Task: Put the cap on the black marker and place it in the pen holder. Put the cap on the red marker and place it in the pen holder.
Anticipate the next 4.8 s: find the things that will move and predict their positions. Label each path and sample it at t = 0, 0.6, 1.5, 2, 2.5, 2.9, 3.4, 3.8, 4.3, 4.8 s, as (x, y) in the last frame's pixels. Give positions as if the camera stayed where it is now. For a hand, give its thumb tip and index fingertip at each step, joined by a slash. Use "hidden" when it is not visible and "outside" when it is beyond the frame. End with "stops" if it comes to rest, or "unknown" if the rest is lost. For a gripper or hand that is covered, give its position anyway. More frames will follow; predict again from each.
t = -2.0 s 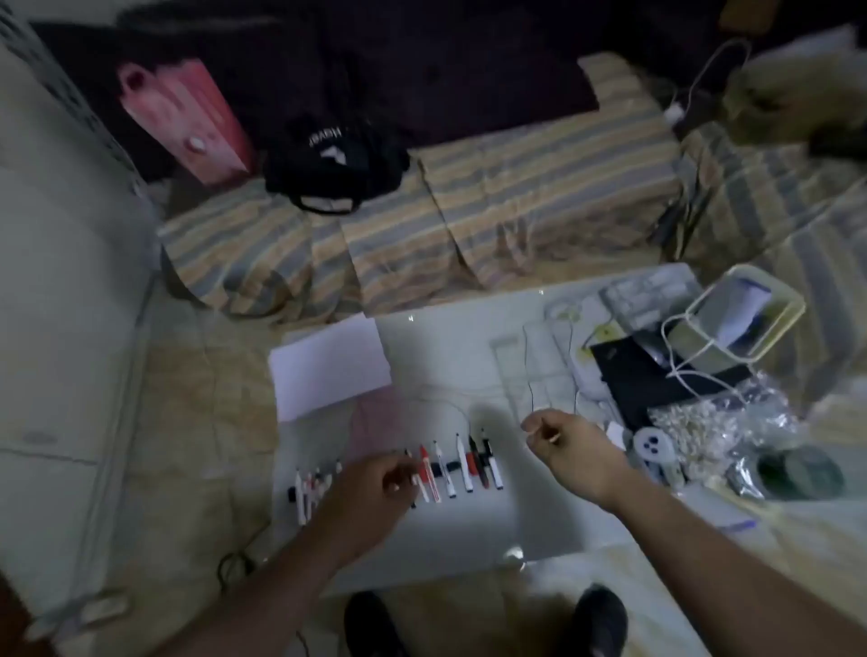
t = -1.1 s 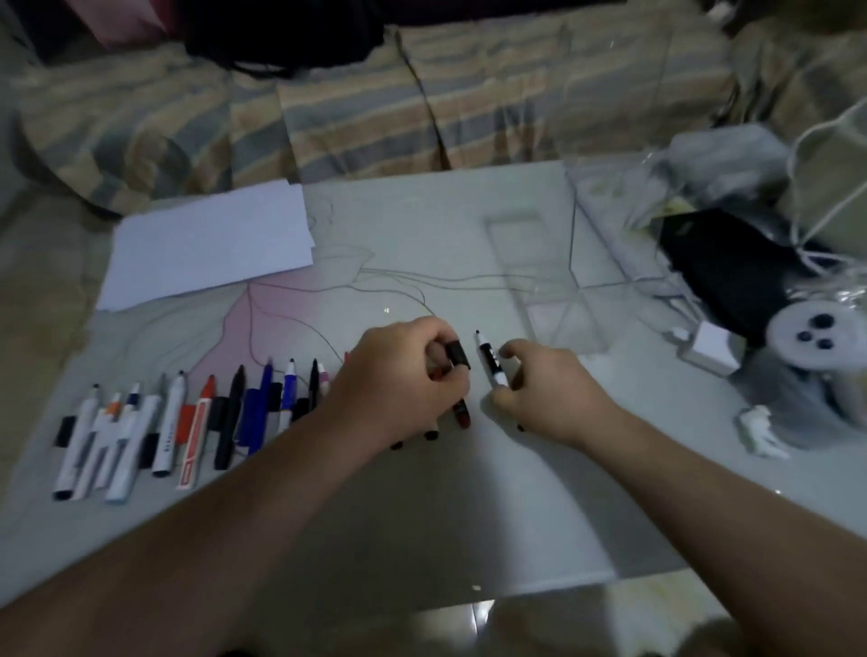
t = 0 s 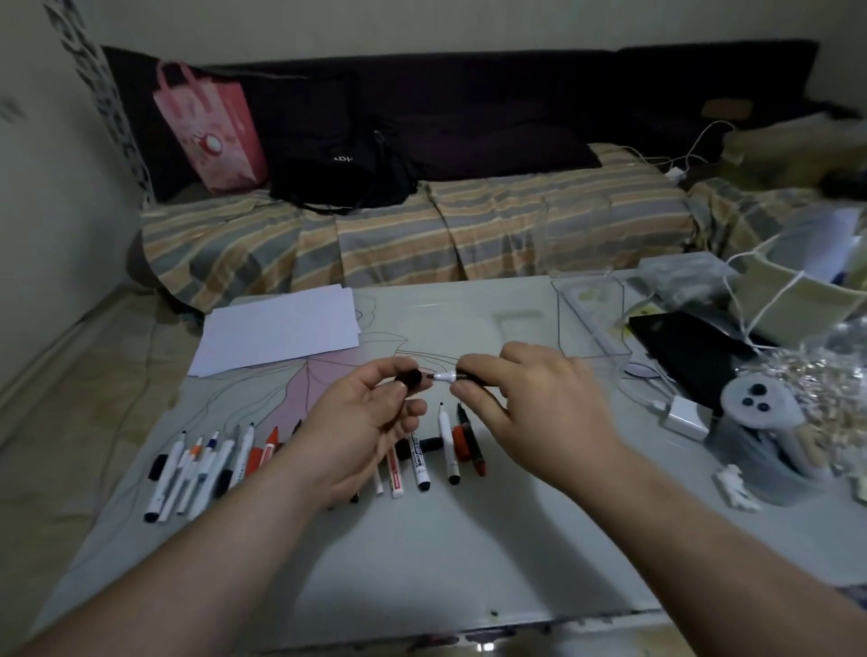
black-and-white marker: (461, 377) (458, 384) (620, 329) (601, 379) (583, 380) stops
black marker cap: (409, 379) (430, 383) (645, 287) (610, 346) (572, 357) stops
red marker with black barrel: (470, 440) (470, 440) (470, 440) (470, 440) (469, 431) (519, 431) (525, 385) (534, 389) (502, 366) (484, 381)
red marker cap: (461, 443) (461, 443) (461, 443) (461, 443) (461, 443) (464, 445) (484, 425) (448, 386) (447, 367) (448, 382)
left hand: (399, 388)/(414, 370) (427, 382)/(446, 374) (497, 416)/(509, 401) (465, 422)/(478, 423) (443, 419)/(448, 414) (476, 454)/(453, 434) (481, 435)/(494, 403) (464, 387)/(456, 382) (446, 368)/(454, 367) (455, 385)/(462, 378)
right hand: (460, 381)/(465, 376) (453, 388)/(469, 391) (635, 308)/(644, 275) (619, 354)/(608, 355) (485, 450)/(480, 441) (527, 444)/(530, 443) (533, 393)/(528, 397) (530, 389)/(527, 393) (497, 369)/(495, 364) (480, 386)/(485, 378)

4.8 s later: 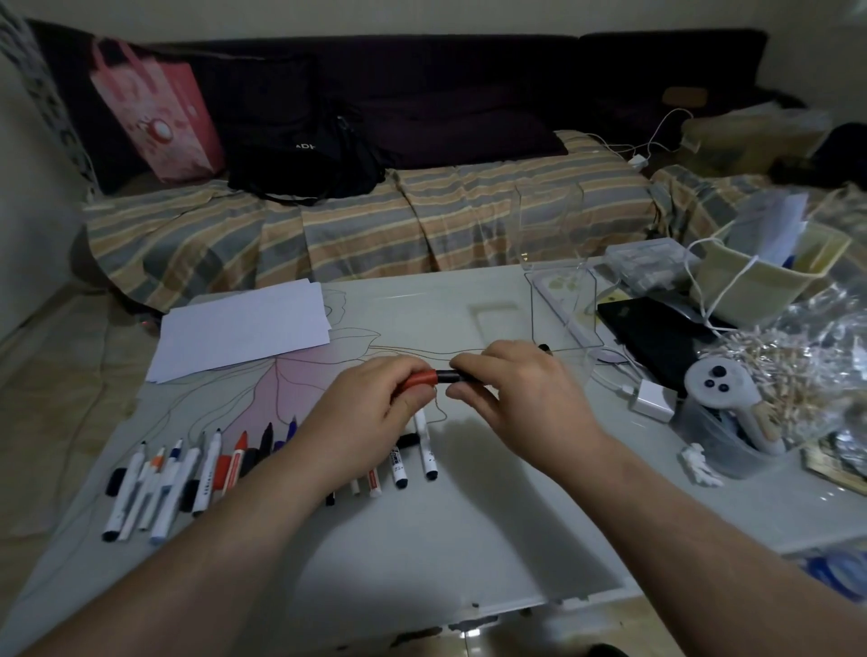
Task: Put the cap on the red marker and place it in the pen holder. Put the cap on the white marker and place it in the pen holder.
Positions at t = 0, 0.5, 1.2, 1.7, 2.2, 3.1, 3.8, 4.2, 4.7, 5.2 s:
red marker with black barrel: (458, 377) (468, 373) (584, 304) (573, 374) (559, 383) stops
red marker cap: (421, 379) (435, 371) (615, 257) (575, 315) (543, 362) stops
white marker: (425, 447) (425, 447) (425, 447) (425, 447) (435, 410) (477, 380) (459, 387) (463, 386) (527, 324) (545, 354)
black marker cap: (408, 440) (408, 440) (408, 440) (408, 440) (409, 407) (411, 386) (424, 387) (429, 383) (527, 274) (562, 327)
left hand: (429, 383)/(435, 375) (436, 373)/(440, 377) (426, 361)/(433, 362) (398, 409)/(402, 406) (412, 420)/(405, 406) (416, 400)/(419, 381) (438, 396)/(438, 381) (447, 387)/(447, 380) (480, 355)/(479, 350) (487, 421)/(497, 415)
right hand: (454, 382)/(458, 373) (461, 381)/(456, 371) (598, 279)/(631, 217) (583, 336)/(568, 329) (434, 455)/(432, 433) (487, 380)/(487, 390) (463, 397)/(468, 388) (459, 392)/(462, 388) (514, 310)/(515, 294) (549, 340)/(554, 321)

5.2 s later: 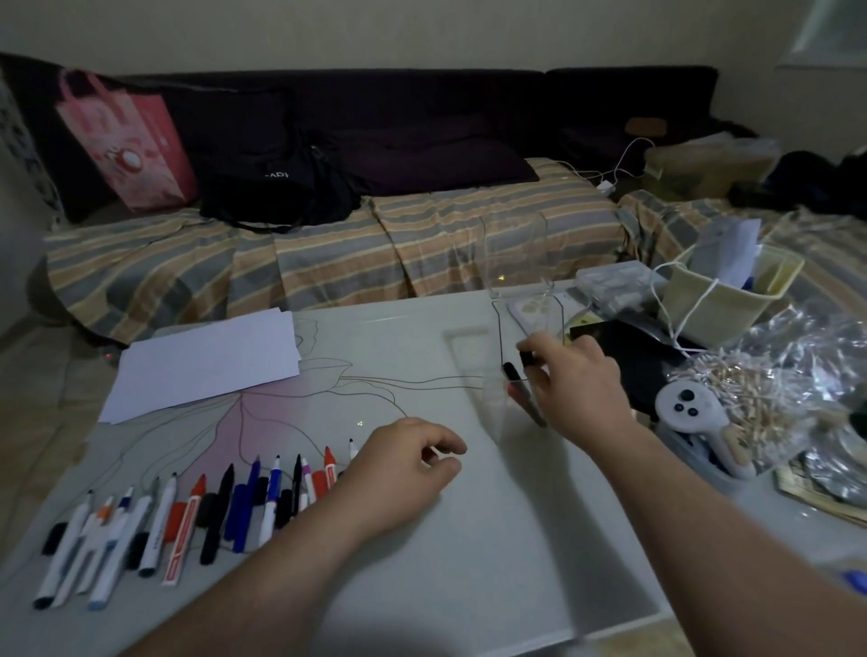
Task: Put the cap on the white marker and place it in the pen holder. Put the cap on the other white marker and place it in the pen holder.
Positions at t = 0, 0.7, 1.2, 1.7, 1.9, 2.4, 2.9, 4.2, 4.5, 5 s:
white marker: (508, 385) (530, 410) stops
black marker cap: (530, 356) (512, 387) stops
white marker with black print: (352, 450) (358, 479) (428, 464) (445, 427) (452, 419) (425, 435) (421, 440) (540, 391) (532, 403) (524, 411)
black marker cap: hidden (346, 485) (355, 474) (378, 422) (379, 433) (378, 433) (394, 442) (537, 347) (526, 378) (514, 373)
left hand: (456, 457)/(466, 450) (324, 458)/(331, 453) (365, 480)/(352, 473) (386, 444)/(386, 406) (385, 450)/(389, 426) (374, 446)/(383, 423) (400, 452)/(408, 429) (470, 464)/(483, 446) (466, 461)/(479, 448) (298, 467)/(309, 457)
right hand: (518, 369)/(523, 349) (367, 531)/(351, 518) (434, 491)/(439, 480) (452, 448)/(452, 409) (465, 444)/(453, 407) (428, 429)/(436, 432) (421, 443)/(424, 432) (542, 362)/(532, 333) (555, 389)/(519, 353) (352, 526)/(339, 514)

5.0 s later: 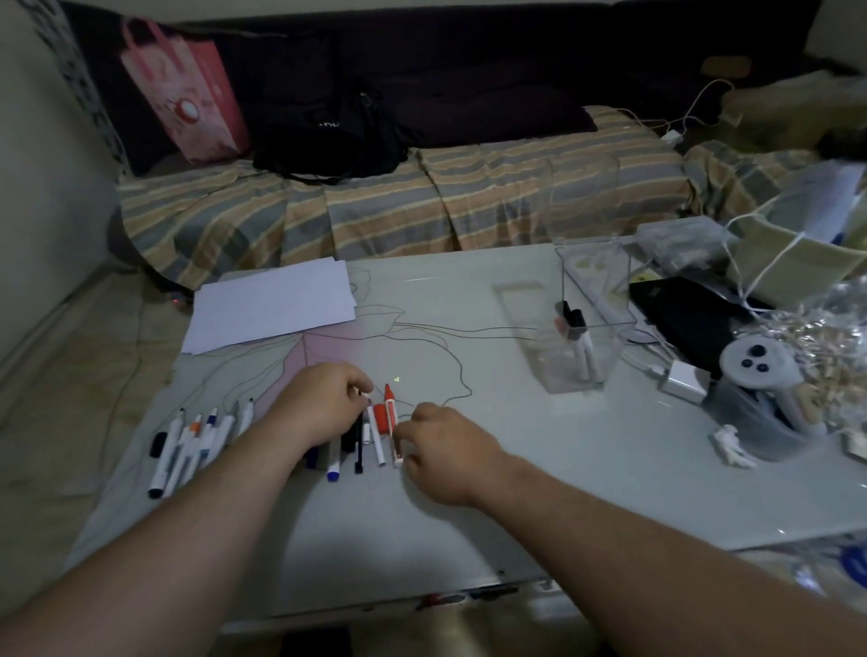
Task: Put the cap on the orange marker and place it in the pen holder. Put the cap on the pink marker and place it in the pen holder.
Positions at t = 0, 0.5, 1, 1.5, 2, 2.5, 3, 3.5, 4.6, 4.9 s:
orange-and-white marker: (393, 424) (459, 395) (501, 366) (467, 384) (460, 375) (533, 314) (598, 338) hidden (578, 362) (578, 362)
orange marker cap: (381, 419) (395, 412) (430, 394) (428, 383) (445, 375) (513, 296) (598, 307) hidden (573, 333) (573, 333)
thin pink-and-white marker: (375, 435) (375, 435) (375, 435) (375, 435) (375, 435) (375, 435) (375, 435) (375, 435) (466, 389) (493, 375)
small white marker cap: (367, 433) (367, 433) (367, 433) (367, 433) (367, 433) (367, 433) (367, 433) hidden (396, 425) (422, 396)
left hand: (364, 397)/(372, 390) (400, 424)/(401, 410) (430, 410)/(436, 390) (435, 396)/(442, 373) (446, 373)/(451, 377) (506, 340)/(502, 330) (537, 404)/(548, 394) (404, 387)/(428, 373) (398, 436)/(397, 425) (429, 407)/(422, 397)
right hand: (413, 451)/(400, 442) (455, 436)/(461, 423) (511, 388)/(502, 379) (471, 380)/(482, 383) (458, 384)/(477, 388) (516, 319)/(516, 312) (606, 320)/(585, 302) (530, 351)/(508, 330) (489, 430)/(483, 404) (513, 396)/(502, 396)

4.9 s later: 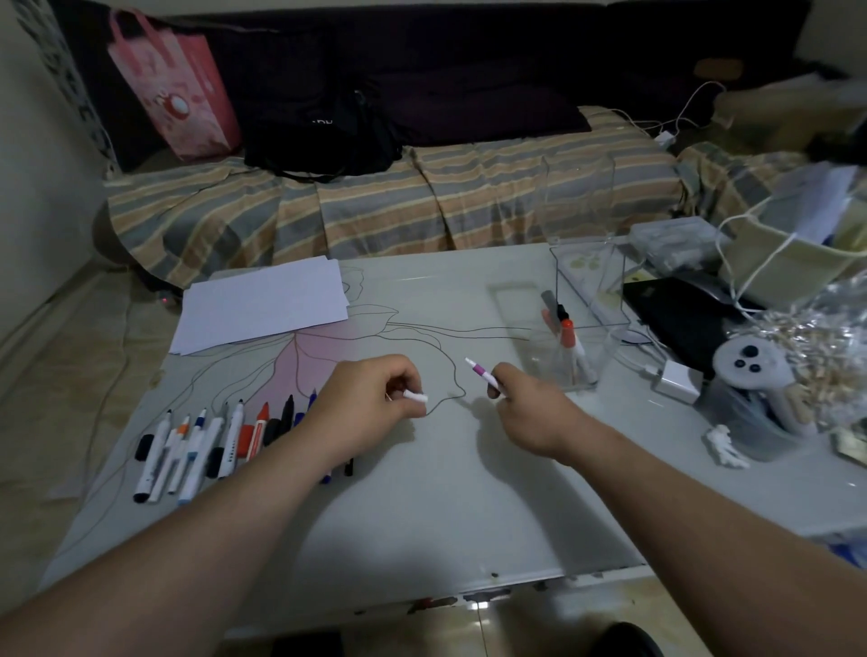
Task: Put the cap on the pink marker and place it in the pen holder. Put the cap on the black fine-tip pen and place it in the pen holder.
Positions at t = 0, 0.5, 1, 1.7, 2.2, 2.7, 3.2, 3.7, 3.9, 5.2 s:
thin pink-and-white marker: (488, 377) (453, 358) (454, 361) (447, 368) (515, 313) (599, 305) hidden hidden hidden hidden
small white marker cap: (416, 397) (427, 356) (420, 362) (431, 368) (501, 298) (621, 260) hidden hidden hidden hidden
black fine-tip pen: (349, 467) (349, 467) (349, 467) (349, 467) (349, 467) (349, 467) (349, 467) (349, 467) (334, 424) (498, 377)
black pen cap: (342, 437) (342, 437) (342, 437) (342, 437) (342, 437) (342, 437) (342, 437) (342, 437) (339, 429) (434, 404)
left hand: (422, 408)/(415, 398) (426, 360)/(428, 358) (428, 370)/(424, 361) (433, 369)/(433, 367) (475, 351)/(474, 327) (524, 410)/(538, 388) (482, 403)/(493, 393) (322, 413)/(336, 406) (334, 437)/(342, 422) (436, 418)/(446, 397)
right hand: (507, 397)/(497, 397) (464, 352)/(478, 379) (465, 356)/(471, 368) (450, 362)/(469, 374) (508, 320)/(510, 321) (603, 286)/(608, 251) (594, 321)/(581, 293) (378, 454)/(352, 428) (351, 459)/(345, 448) (512, 409)/(497, 376)

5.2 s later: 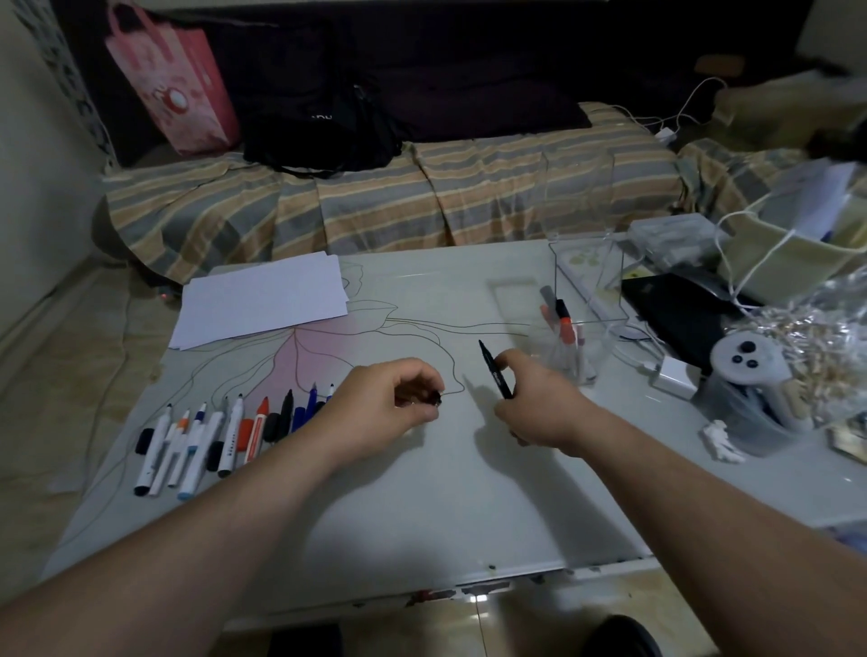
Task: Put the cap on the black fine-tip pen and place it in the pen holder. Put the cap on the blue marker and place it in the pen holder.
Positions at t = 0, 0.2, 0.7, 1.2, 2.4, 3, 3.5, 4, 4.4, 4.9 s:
black fine-tip pen: (496, 371) (498, 357) (471, 360) (451, 372) (570, 331) (575, 350) stops
black pen cap: (432, 398) (426, 391) (405, 356) (431, 374) (564, 311) stops
blue-and-white marker: (331, 433) (331, 433) (331, 433) (331, 433) (331, 433) (331, 433) (329, 410) (417, 386) (465, 370) (481, 366)
dark marker cap: (319, 413) (319, 413) (319, 413) (319, 413) (319, 413) (319, 413) (319, 413) (362, 422) (406, 395) (398, 378)
left hand: (435, 412)/(444, 391) (424, 384)/(429, 369) (398, 368)/(412, 352) (425, 376)/(446, 366) (510, 390)/(532, 372) (322, 383)/(349, 369) (314, 418)/(308, 412) (366, 433)/(372, 412) (406, 410)/(416, 389) (404, 387)/(406, 373)
right hand: (510, 403)/(495, 370) (517, 391)/(496, 368) (466, 354)/(470, 371) (446, 379)/(456, 376) (580, 317)/(563, 302) (453, 384)/(432, 367) (332, 450)/(346, 442) (438, 420)/(437, 408) (485, 405)/(464, 367) (503, 391)/(482, 378)

